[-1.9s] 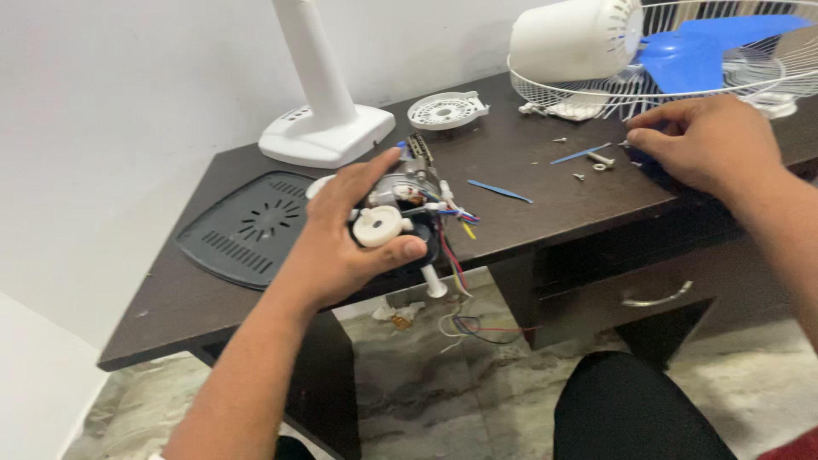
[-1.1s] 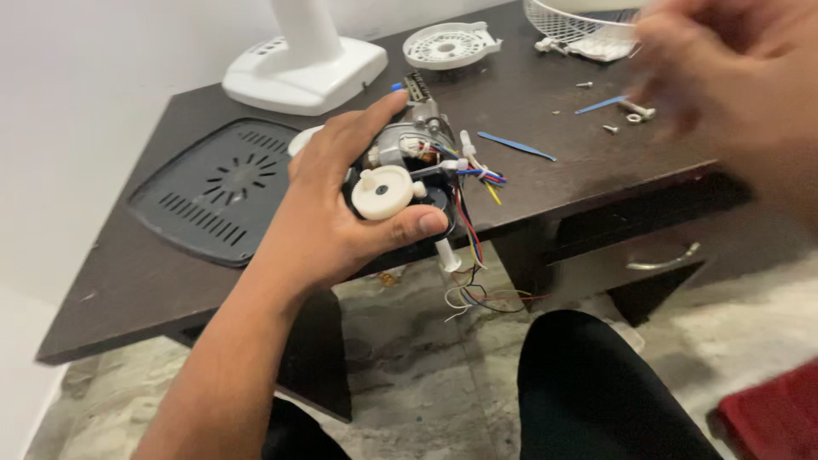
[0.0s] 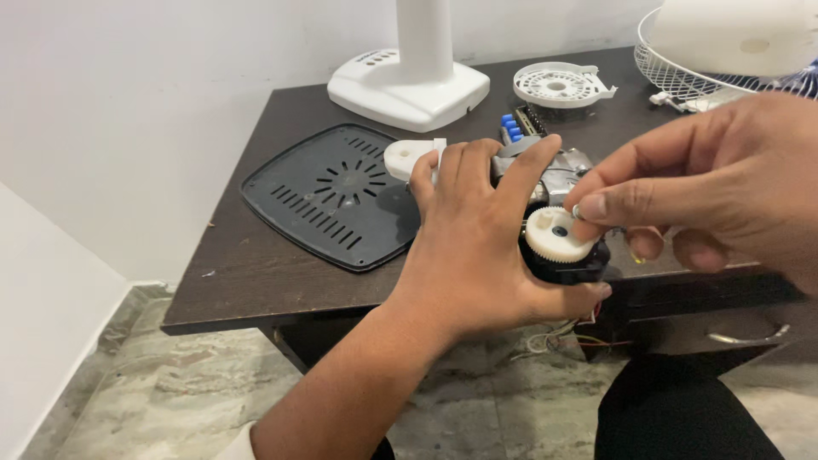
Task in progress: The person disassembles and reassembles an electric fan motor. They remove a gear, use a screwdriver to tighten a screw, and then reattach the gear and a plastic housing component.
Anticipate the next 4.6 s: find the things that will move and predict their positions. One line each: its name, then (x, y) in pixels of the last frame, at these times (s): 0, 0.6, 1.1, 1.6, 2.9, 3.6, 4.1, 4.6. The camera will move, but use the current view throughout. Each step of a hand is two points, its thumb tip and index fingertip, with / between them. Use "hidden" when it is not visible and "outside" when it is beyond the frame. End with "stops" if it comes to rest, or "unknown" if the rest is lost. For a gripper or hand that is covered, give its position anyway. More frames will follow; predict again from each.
fan motor assembly with white gear and wires: (543, 194) (560, 201) (565, 200) stops
small silver screw: (578, 212) (573, 234) (570, 236) (574, 241) (568, 239) (578, 242) hidden hidden
left hand: (599, 307)/(552, 143) (624, 307)/(575, 155) (618, 307)/(578, 158) (626, 315)/(582, 160) (619, 316)/(577, 159) (596, 298)/(582, 159) (616, 312)/(572, 157) (614, 312)/(576, 159)
right hand: (589, 196)/(599, 208) (591, 224)/(599, 237) (584, 249)/(588, 232) (585, 246)/(585, 233) (578, 249)/(592, 241) (564, 267)/(592, 238) (576, 249)/(597, 248) (578, 255)/(609, 257)

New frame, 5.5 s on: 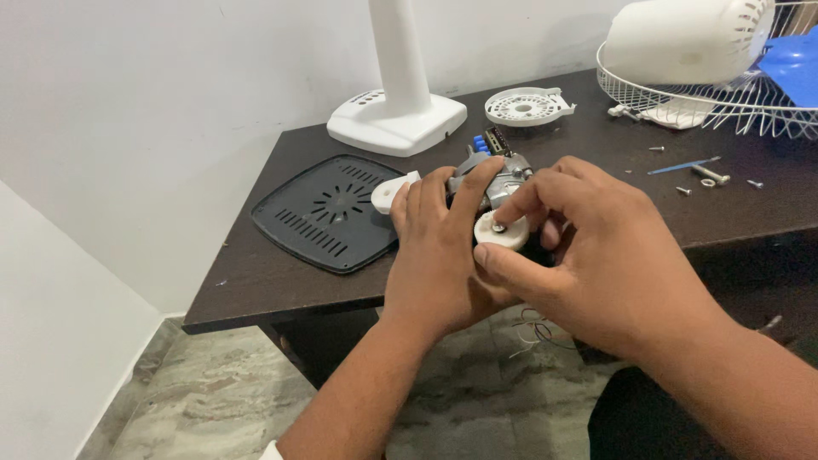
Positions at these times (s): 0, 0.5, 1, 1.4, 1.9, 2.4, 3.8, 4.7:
fan motor assembly with white gear and wires: (496, 193) (497, 195) (495, 192) (493, 193) (492, 190) (492, 190) (513, 193) (523, 196)
small silver screw: (498, 227) (498, 227) hidden hidden hidden hidden (531, 214) (530, 218)
thin blue screwdriver tool: hidden hidden hidden hidden hidden hidden (615, 239) (670, 197)
left hand: (524, 277)/(497, 161) (519, 275)/(495, 162) (543, 283)/(495, 159) (541, 280)/(491, 159) (542, 286)/(492, 164) (547, 287)/(494, 163) (566, 272)/(519, 159) (568, 279)/(529, 161)
right hand: (487, 258)/(518, 227) (488, 255)/(505, 230) (507, 235)/(519, 234) (492, 231)/(520, 222) (503, 234)/(531, 239) (501, 234)/(526, 234) (629, 269)/(615, 235) (680, 201)/(676, 196)

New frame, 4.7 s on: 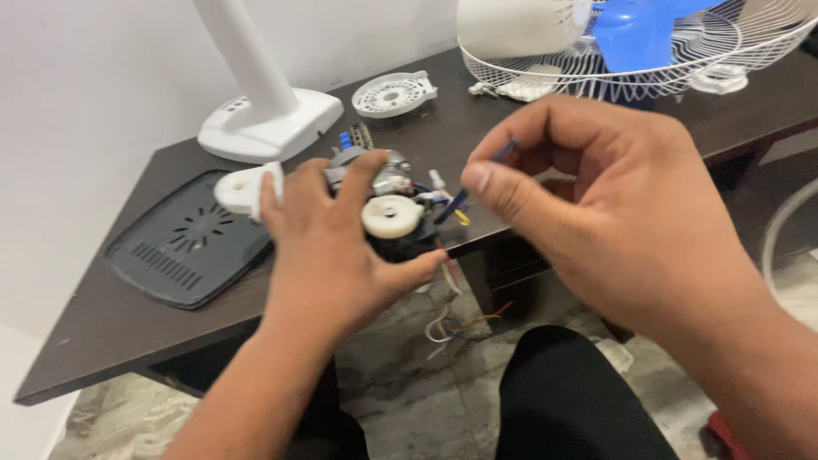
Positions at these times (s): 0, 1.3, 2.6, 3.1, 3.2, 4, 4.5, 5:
fan motor assembly with white gear and wires: (378, 190) (396, 187) (393, 190) (394, 184) (391, 184) (408, 184) (401, 176) (427, 175)
small silver screw: (390, 212) (426, 213) (428, 218) (412, 211) (410, 212) (419, 204) (416, 203) (449, 200)
thin blue screwdriver tool: (476, 179) (422, 156) (440, 162) (405, 151) (402, 153) (419, 146) (412, 155) (478, 175)
left hand: (438, 266)/(378, 154) (459, 267)/(399, 142) (455, 278)/(401, 151) (458, 268)/(391, 153) (459, 268)/(395, 146) (462, 273)/(424, 148) (474, 261)/(416, 134) (507, 249)/(428, 131)
right hand: (481, 183)/(486, 176) (413, 156)/(404, 105) (424, 189)/(433, 178) (378, 175)/(372, 133) (383, 168)/(366, 130) (416, 164)/(396, 145) (403, 181)/(412, 185) (461, 195)/(476, 181)

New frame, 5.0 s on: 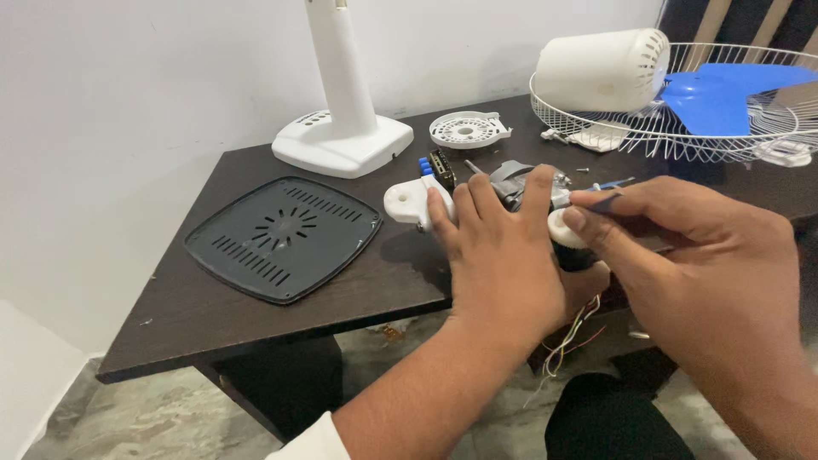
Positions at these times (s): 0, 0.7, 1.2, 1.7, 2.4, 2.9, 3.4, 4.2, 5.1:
fan motor assembly with white gear and wires: (530, 201) (550, 197) (549, 201) (550, 199) (549, 198) (552, 198) (557, 200) (552, 199) (561, 197)
small silver screw: (552, 227) (594, 228) (593, 232) (590, 230) (590, 230) (593, 232) (596, 236) (590, 232) (598, 237)
thin blue screwdriver tool: (598, 206) (646, 180) (621, 187) (623, 191) (621, 202) (628, 215) (628, 219) (622, 215) (620, 227)
left hand: (604, 279)/(540, 161) (606, 288)/(571, 162) (605, 290)/(572, 161) (601, 289)/(566, 171) (600, 288)/(567, 162) (597, 292)/(575, 167) (596, 295)/(577, 170) (598, 293)/(570, 166) (593, 293)/(583, 174)
right hand: (581, 222)/(592, 211) (647, 194)/(684, 129) (618, 202)/(612, 141) (640, 168)/(636, 163) (626, 210)/(642, 190) (648, 200)/(631, 204) (646, 236)/(640, 215) (622, 230)/(615, 217) (640, 236)/(639, 230)

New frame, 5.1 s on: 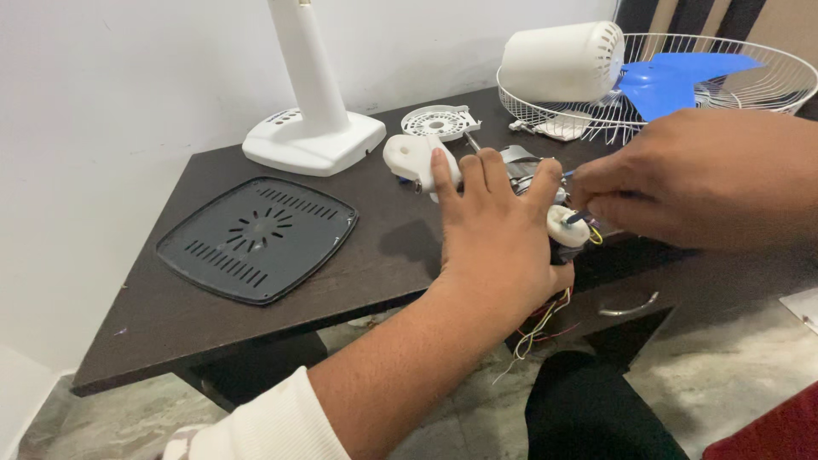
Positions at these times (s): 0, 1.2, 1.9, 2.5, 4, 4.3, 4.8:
fan motor assembly with white gear and wires: (529, 187) (532, 190) (532, 190) (539, 188) (514, 192) (503, 194) (484, 199)
small silver screw: (566, 224) (572, 232) (576, 231) (582, 238) (554, 219) (528, 223) (501, 226)
thin blue screwdriver tool: (585, 212) (589, 226) (594, 224) (599, 231) (613, 148) hidden hidden
left hand: (564, 278)/(548, 163) (560, 285)/(555, 169) (566, 283)/(558, 163) (564, 282)/(564, 170) (574, 273)/(528, 156) (566, 270)/(509, 155) (550, 277)/(475, 160)
right hand: (604, 219)/(603, 215) (600, 206)/(612, 225) (606, 234)/(596, 220) (606, 217)/(622, 234) (622, 133)/(609, 171) (557, 171)/(549, 155) (544, 173)/(536, 161)

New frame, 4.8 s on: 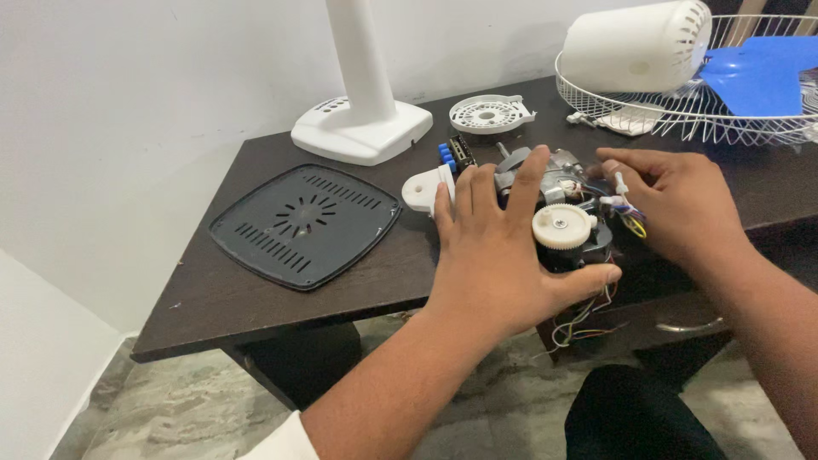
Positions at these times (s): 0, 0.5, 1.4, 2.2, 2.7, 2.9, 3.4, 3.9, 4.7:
fan motor assembly with white gear and wires: (543, 194) (539, 195) (524, 191) (522, 196) stops
small silver screw: (560, 224) (529, 219) (480, 202) (481, 209) (494, 212) stops
left hand: (609, 282)/(537, 152) (584, 280)/(490, 166) (485, 223)/(477, 185) (479, 223)/(480, 185) (501, 252)/(488, 196) (507, 251)/(477, 191) (510, 265)/(492, 207) (509, 268)/(490, 212) (510, 268)/(489, 213)
right hand: (609, 169)/(601, 155) (618, 183)/(601, 173) (574, 207)/(597, 122) (540, 247)/(628, 164) (547, 305)/(524, 320) (546, 298)/(525, 303) (541, 277)/(515, 304) (557, 287)/(517, 307) (548, 297)/(519, 307)

